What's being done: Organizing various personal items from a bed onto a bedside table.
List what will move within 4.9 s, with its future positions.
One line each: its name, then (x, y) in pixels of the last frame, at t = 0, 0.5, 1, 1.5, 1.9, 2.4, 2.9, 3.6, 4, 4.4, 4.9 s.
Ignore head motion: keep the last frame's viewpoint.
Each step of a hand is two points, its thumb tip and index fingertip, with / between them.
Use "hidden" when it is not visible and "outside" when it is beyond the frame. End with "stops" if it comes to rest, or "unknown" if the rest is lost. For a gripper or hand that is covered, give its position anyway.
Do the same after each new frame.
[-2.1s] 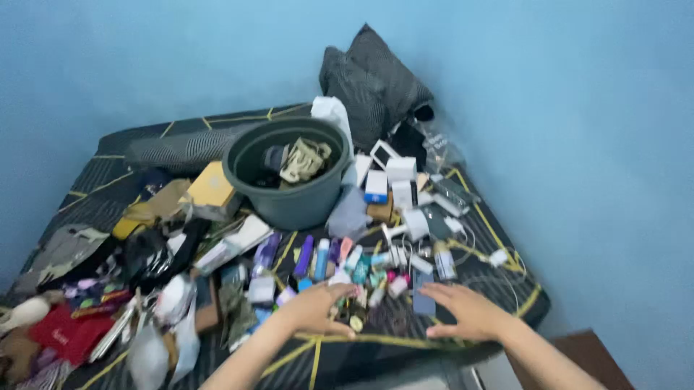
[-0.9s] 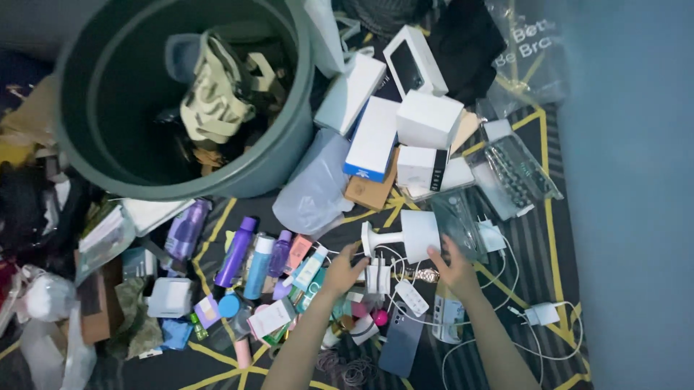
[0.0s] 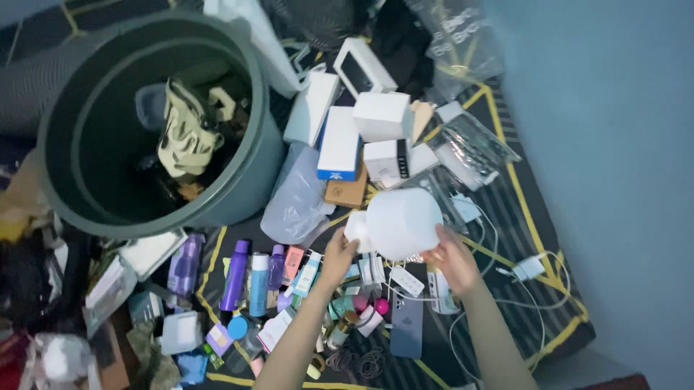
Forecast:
small white table lamp: (396, 224) (468, 367) outside outside outside outside stops
left hand: (358, 241)/(356, 228) (433, 343)/(438, 330) outside/(574, 379) outside/(687, 389) outside/(670, 373) outside outside (586, 387)/(590, 353) outside outside outside
right hand: (440, 227)/(430, 227) outside/(502, 388) outside outside outside outside outside outside outside outside outside

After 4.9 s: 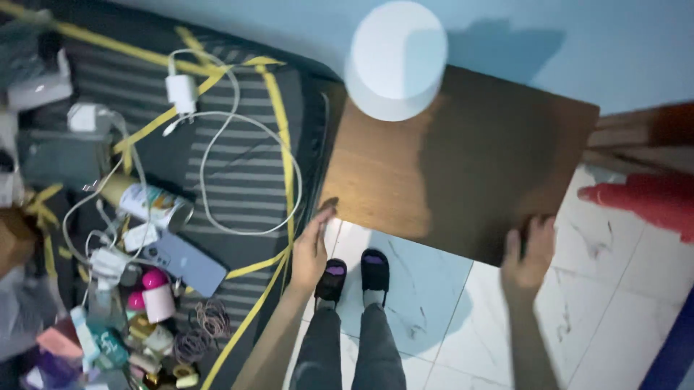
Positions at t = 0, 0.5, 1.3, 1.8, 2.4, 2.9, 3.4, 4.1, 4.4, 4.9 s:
larger white charger with cable: (87, 117) (87, 117) (87, 117) (87, 117) (106, 141) (86, 153) (45, 172) (69, 172) (85, 189) (155, 193)
left hand: (323, 225)/(328, 210) (245, 287)/(245, 293) (112, 364)/(113, 359) (89, 340)/(83, 335) (106, 327)/(107, 319) (80, 343)/(84, 334) (46, 298)/(93, 271) (118, 314)/(145, 297) (135, 338)/(145, 334) (194, 378)/(212, 363)
right hand: (513, 237)/(538, 220) (303, 303)/(307, 298) (183, 314)/(184, 294) (157, 286)/(149, 257) (100, 278)/(99, 256) (117, 262)/(108, 261) (193, 382)/(199, 378) (301, 316)/(301, 307) (168, 274)/(191, 248) (125, 242)/(121, 234)

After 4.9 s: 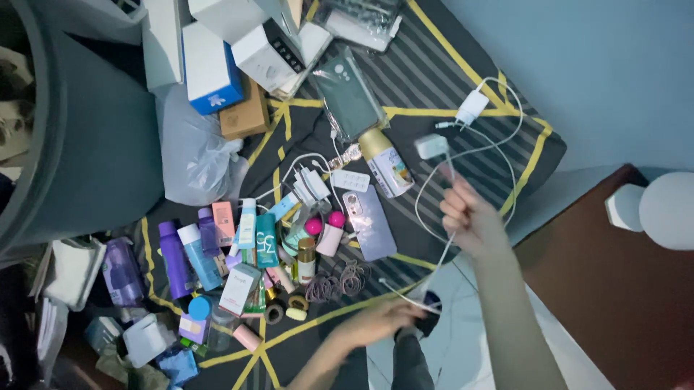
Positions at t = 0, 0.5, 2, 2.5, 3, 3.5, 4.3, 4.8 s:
larger white charger with cable: (432, 146) (465, 286) (481, 311) (475, 281) (477, 328) (470, 290) (477, 311) (488, 321)
left hand: (408, 316)/(418, 312) (440, 276)/(469, 311) (493, 324)/(472, 300) (471, 274)/(477, 266) (499, 331)/(493, 326) (475, 299)/(462, 275) (480, 305)/(487, 294) (498, 334)/(484, 304)
right hand: (461, 183)/(446, 171) (519, 375)/outside (526, 350)/(518, 336) (483, 353)/(466, 348) (501, 328)/(510, 323) (511, 310)/(505, 297) (478, 339)/(478, 332) (526, 317)/(531, 310)

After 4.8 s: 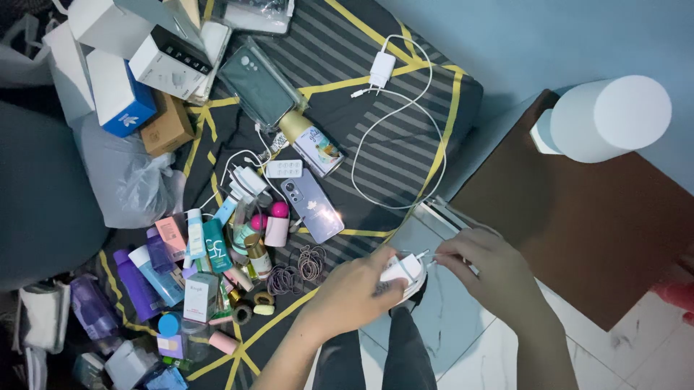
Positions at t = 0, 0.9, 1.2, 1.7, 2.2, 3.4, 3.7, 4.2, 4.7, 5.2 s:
larger white charger with cable: (403, 274) (395, 239) (402, 239) (410, 290) (416, 271) (424, 253) (421, 254) (420, 240) (434, 242) (474, 242)
left hand: (404, 284)/(395, 259) (390, 234)/(393, 226) (380, 230)/(405, 223) (416, 284)/(427, 267) (437, 296)/(408, 264) (428, 260)/(419, 241) (427, 260)/(418, 238) (419, 246)/(416, 227) (444, 255)/(432, 230) (490, 252)/(481, 229)
right hand: (438, 262)/(444, 255) (441, 279)/(439, 258) (426, 298)/(425, 286) (439, 293)/(441, 283) (453, 263)/(461, 255) (456, 269)/(453, 263) (445, 274)/(442, 267) (425, 285)/(423, 284) (444, 277)/(430, 278) (484, 284)/(475, 287)

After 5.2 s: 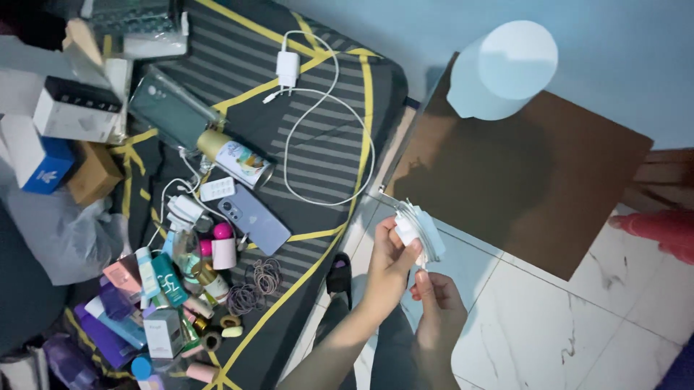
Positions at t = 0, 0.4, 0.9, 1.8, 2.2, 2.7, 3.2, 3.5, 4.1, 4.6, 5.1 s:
larger white charger with cable: (418, 233) (473, 218) (506, 136) (520, 133) (508, 133) stops
slim white charger with cable: (287, 68) (287, 68) (287, 68) (287, 68) (287, 68) (271, 85) (225, 104) (250, 189) (266, 338) outside hidden
left hand: (416, 243)/(408, 221) (472, 217)/(468, 203) (481, 145)/(477, 133) (375, 161)/(378, 158) (301, 180)/(305, 176) (265, 202)/(271, 198) (281, 191)/(279, 181) (322, 201)/(280, 167) (293, 306)/(293, 289) outside unknown
right hand: (425, 274)/(420, 278) (490, 247)/(489, 233) (520, 145)/(513, 144) (537, 130)/(546, 125) (367, 163)/(376, 148) (321, 119)/(332, 109) (318, 167)/(308, 165) (326, 248)/(309, 247) (442, 285)/(424, 269) (375, 334)/(373, 266) outside

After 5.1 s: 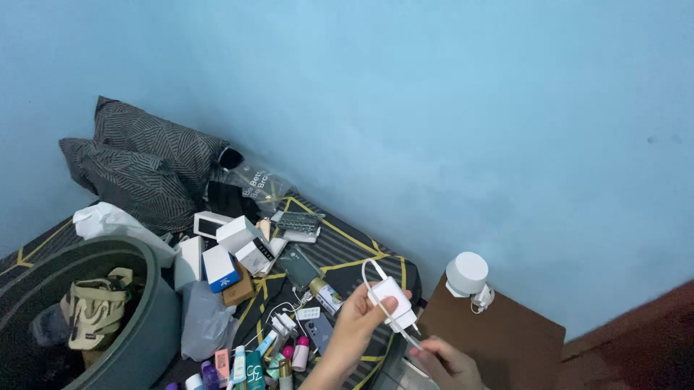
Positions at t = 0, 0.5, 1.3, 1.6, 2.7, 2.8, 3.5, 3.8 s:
slim white charger with cable: (393, 304) (391, 377) (378, 343) (386, 341) (380, 366) (382, 360) (389, 332) (387, 357)
left hand: (392, 299)/(397, 290) (391, 372)/(399, 366) (379, 329)/(386, 329) (379, 327)/(392, 333) (389, 371)/(380, 362) (391, 357)/(384, 350) (378, 321)/(392, 321) (380, 340)/(394, 341)
right hand: (424, 353)/(419, 346) (434, 358)/(433, 353) (403, 372)/(404, 361) (413, 385)/(415, 376) (419, 339)/(428, 335) (418, 344)/(425, 341) (416, 375)/(417, 370) (427, 367)/(431, 367)

